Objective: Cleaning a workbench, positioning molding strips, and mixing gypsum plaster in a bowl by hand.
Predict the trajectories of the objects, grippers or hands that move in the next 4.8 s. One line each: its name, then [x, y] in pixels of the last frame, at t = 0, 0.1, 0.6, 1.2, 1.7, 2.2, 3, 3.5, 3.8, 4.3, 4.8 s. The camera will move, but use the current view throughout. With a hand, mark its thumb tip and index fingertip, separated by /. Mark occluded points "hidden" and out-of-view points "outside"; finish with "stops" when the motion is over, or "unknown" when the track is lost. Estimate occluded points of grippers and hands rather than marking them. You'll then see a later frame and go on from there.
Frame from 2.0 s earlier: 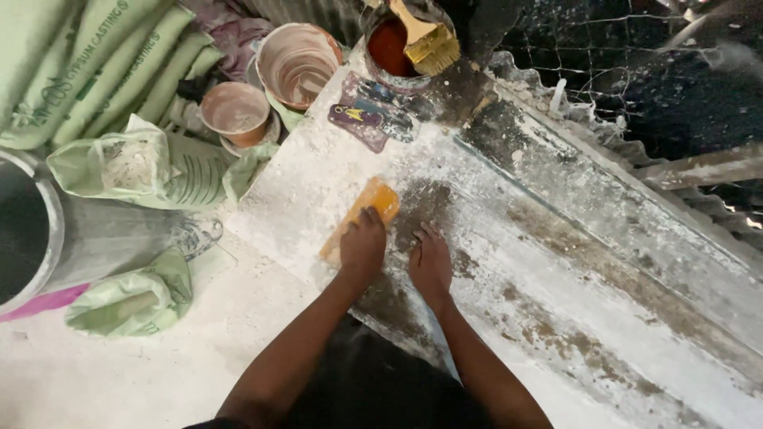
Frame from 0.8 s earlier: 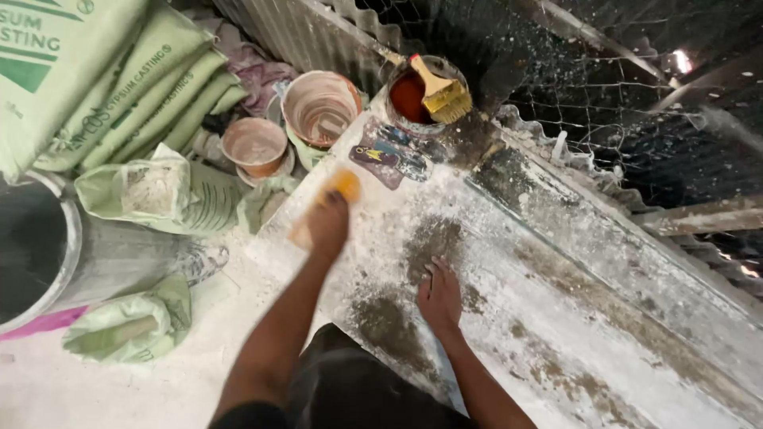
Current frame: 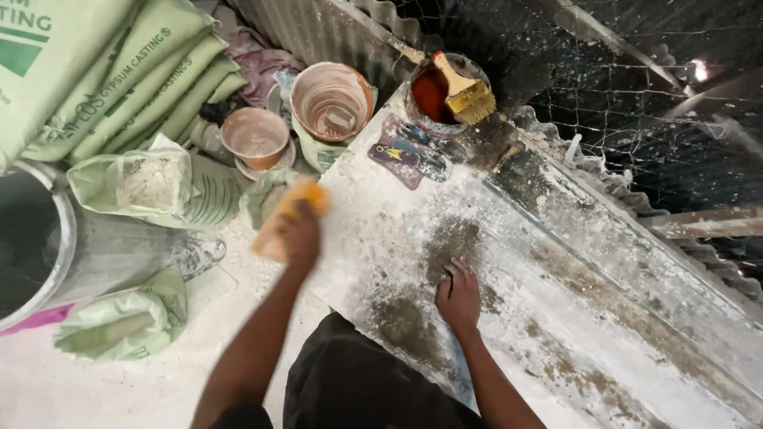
orange plastic scraper: [290, 220] [270, 215] [318, 190] [272, 177] [341, 190] [352, 184] [377, 152] [417, 137] stops
olive green molding strip: [632, 256] [632, 256] [632, 256] [632, 256] [632, 256] [632, 256] [632, 256] [632, 256] [632, 256] [632, 256] [753, 307]
left hand: [305, 216]/[299, 201] [282, 215]/[278, 197] [315, 184]/[309, 188] [264, 168]/[240, 164] [325, 178]/[317, 178] [340, 168]/[332, 171] [377, 166]/[372, 172] [421, 177]/[411, 186] [514, 197]/[519, 191] [549, 197]/[568, 189] [565, 168]/[586, 157]
right hand: [449, 278]/[445, 268] [449, 277]/[444, 269] [453, 281]/[449, 269] [451, 278]/[450, 267] [394, 189]/[416, 174] [392, 175]/[392, 161] [400, 166]/[399, 152] [485, 255]/[487, 252] [548, 303]/[565, 301] [554, 305]/[577, 300] [551, 301]/[575, 295]

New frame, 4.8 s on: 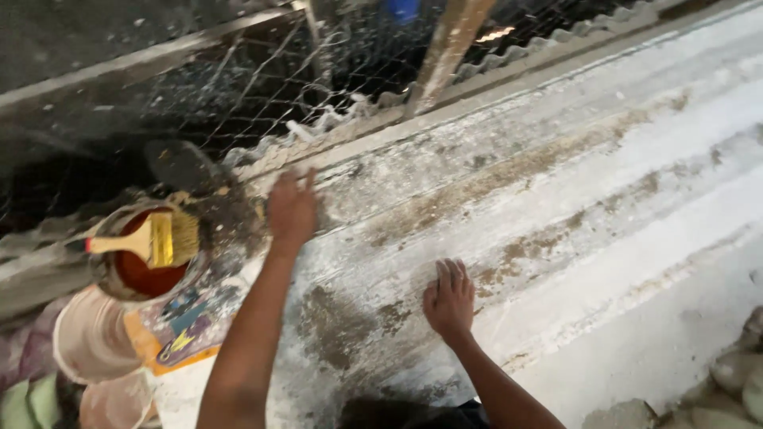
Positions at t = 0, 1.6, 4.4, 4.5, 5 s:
olive green molding strip: [525, 119] [660, 148] [653, 285] [648, 289] [634, 305]
left hand: [314, 193]/[314, 168] [372, 234]/[348, 211] [357, 413]/[357, 423] [362, 409]/[353, 423] [365, 398]/[355, 420]
right hand: [432, 286]/[437, 262] [587, 194]/[572, 186] [658, 280]/[673, 273] [659, 279]/[675, 271] [659, 295]/[671, 287]

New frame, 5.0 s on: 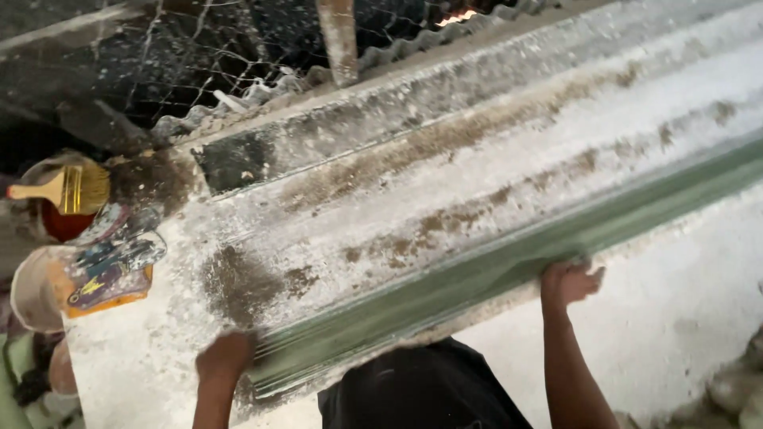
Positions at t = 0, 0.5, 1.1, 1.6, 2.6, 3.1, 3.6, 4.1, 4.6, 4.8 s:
olive green molding strip: [507, 265] [475, 275] stops
dark green molding strip: [477, 93] [477, 93] [559, 35] [638, 87] [533, 174] [493, 179] [428, 189] [426, 194] [423, 189] [429, 187]
left hand: [252, 339]/[245, 359] [315, 148]/[308, 126] [324, 137]/[296, 108] [328, 184]/[329, 178] [314, 269]/[304, 258] [340, 269]/[330, 260] [335, 263]/[322, 250] [338, 271]/[329, 245] [205, 277]/[202, 288] [208, 276]/[211, 290]
right hand: [570, 267]/[584, 259] [485, 190]/[484, 174] [483, 173]/[481, 169] [566, 132]/[546, 131] [518, 187]/[509, 193] [513, 185]/[508, 187] [520, 174]/[512, 184] [522, 179]/[514, 187] [520, 171]/[509, 187] [519, 173]/[511, 180]

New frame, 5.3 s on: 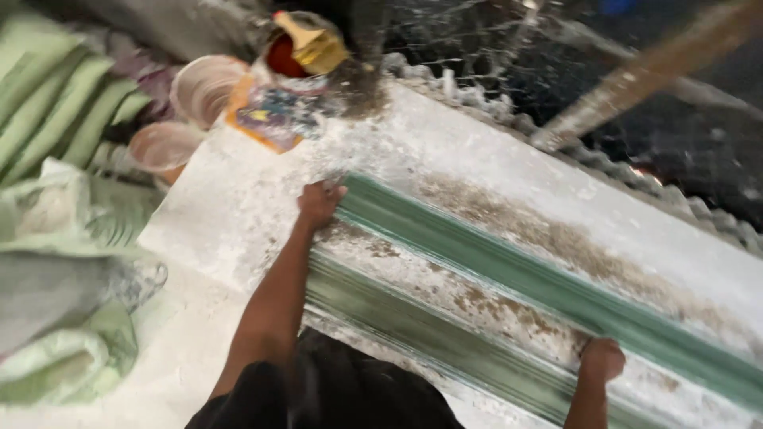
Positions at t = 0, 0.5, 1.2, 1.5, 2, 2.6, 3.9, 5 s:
dark green molding strip: [542, 290] [471, 237] [485, 242] stops
large orange mixing bowl: [207, 92] [207, 92] [207, 92] [207, 92] [207, 92] [254, 93] [180, 128] [219, 182]
white plaster block: hidden hidden [264, 118] [264, 118] [264, 118] [264, 118] [215, 151] [246, 181]
left hand: [343, 191]/[334, 194] [354, 183]/[348, 195] [199, 268]/[194, 244] [228, 257]/[233, 227] [217, 198]/[205, 176] [265, 151]/[253, 144] [142, 187]/[149, 191] [209, 166]/[209, 147]
right hand: [613, 337]/[595, 349] [420, 243]/[416, 244] [248, 243]/[241, 244] [245, 205]/[216, 217] [255, 168]/[256, 152] [256, 147]/[254, 130] [269, 113]/[258, 100] [204, 149]/[231, 140]

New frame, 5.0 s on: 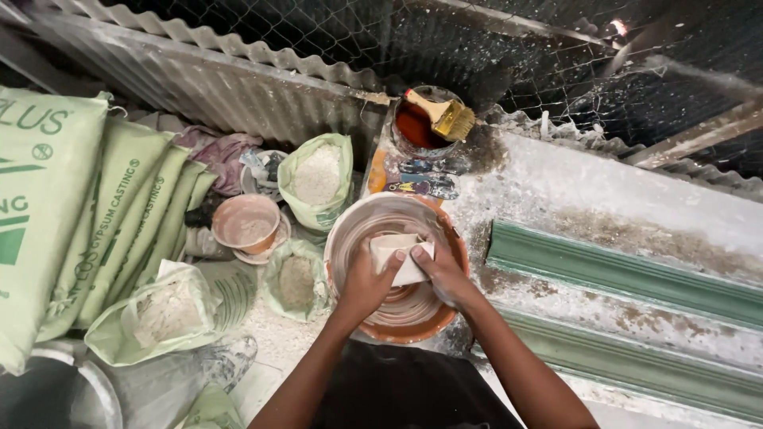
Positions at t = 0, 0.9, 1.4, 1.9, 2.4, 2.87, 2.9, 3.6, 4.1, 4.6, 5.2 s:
white plaster block: [399, 257] [396, 257] [395, 259] [397, 254] [400, 247] [402, 250] [402, 250] [406, 254] [409, 259] [412, 271] [417, 260]
purple-handled putty knife: [421, 188] [421, 188] [421, 188] [421, 188] [421, 188] [421, 188] [421, 188] [421, 188] [421, 188] [428, 196] [410, 169]
left hand: [404, 257]/[381, 236] [381, 235]/[381, 232] [403, 239]/[374, 225] [402, 242]/[371, 230] [427, 252]/[387, 228] [424, 256]/[389, 238] [424, 256]/[391, 236] [417, 257]/[395, 239] [397, 202]/[400, 190] [407, 187]/[408, 180] [398, 191]/[395, 173]
right hand: [413, 245]/[410, 227] [403, 223]/[410, 229] [416, 230]/[400, 239] [417, 224]/[405, 246] [417, 243]/[402, 266] [409, 257]/[409, 235] [411, 260]/[406, 233] [412, 282]/[417, 253] [418, 280]/[432, 253] [422, 289]/[440, 267] [426, 276]/[440, 253]

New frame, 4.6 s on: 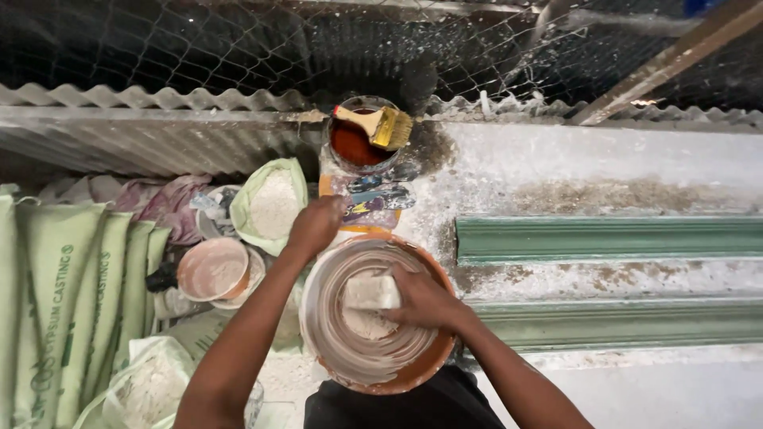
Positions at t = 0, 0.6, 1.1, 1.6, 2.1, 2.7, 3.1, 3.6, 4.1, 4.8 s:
white plaster block: [372, 292] [374, 278] [365, 281] [362, 282] [359, 284] [363, 280] [371, 273] [365, 270] [373, 271] [368, 277]
purple-handled putty knife: [376, 204] [351, 180] [333, 332] [296, 316] [343, 336] [348, 325] [340, 321] [366, 316] [356, 306] [349, 303]
left hand: [345, 209]/[346, 200] [336, 215]/[330, 196] [328, 375]/[315, 339] [331, 374]/[303, 340] [347, 386]/[330, 353] [355, 377]/[330, 344] [353, 374]/[332, 343] [350, 370]/[344, 329] [345, 354]/[339, 316] [346, 344]/[345, 342]
right hand: [381, 316]/[395, 287] [382, 302]/[392, 272] [378, 307]/[386, 274] [376, 307]/[384, 279] [368, 311]/[371, 270] [368, 309]/[372, 265] [368, 300]/[386, 265] [386, 301]/[376, 256] [382, 300]/[381, 262] [383, 303]/[378, 276]

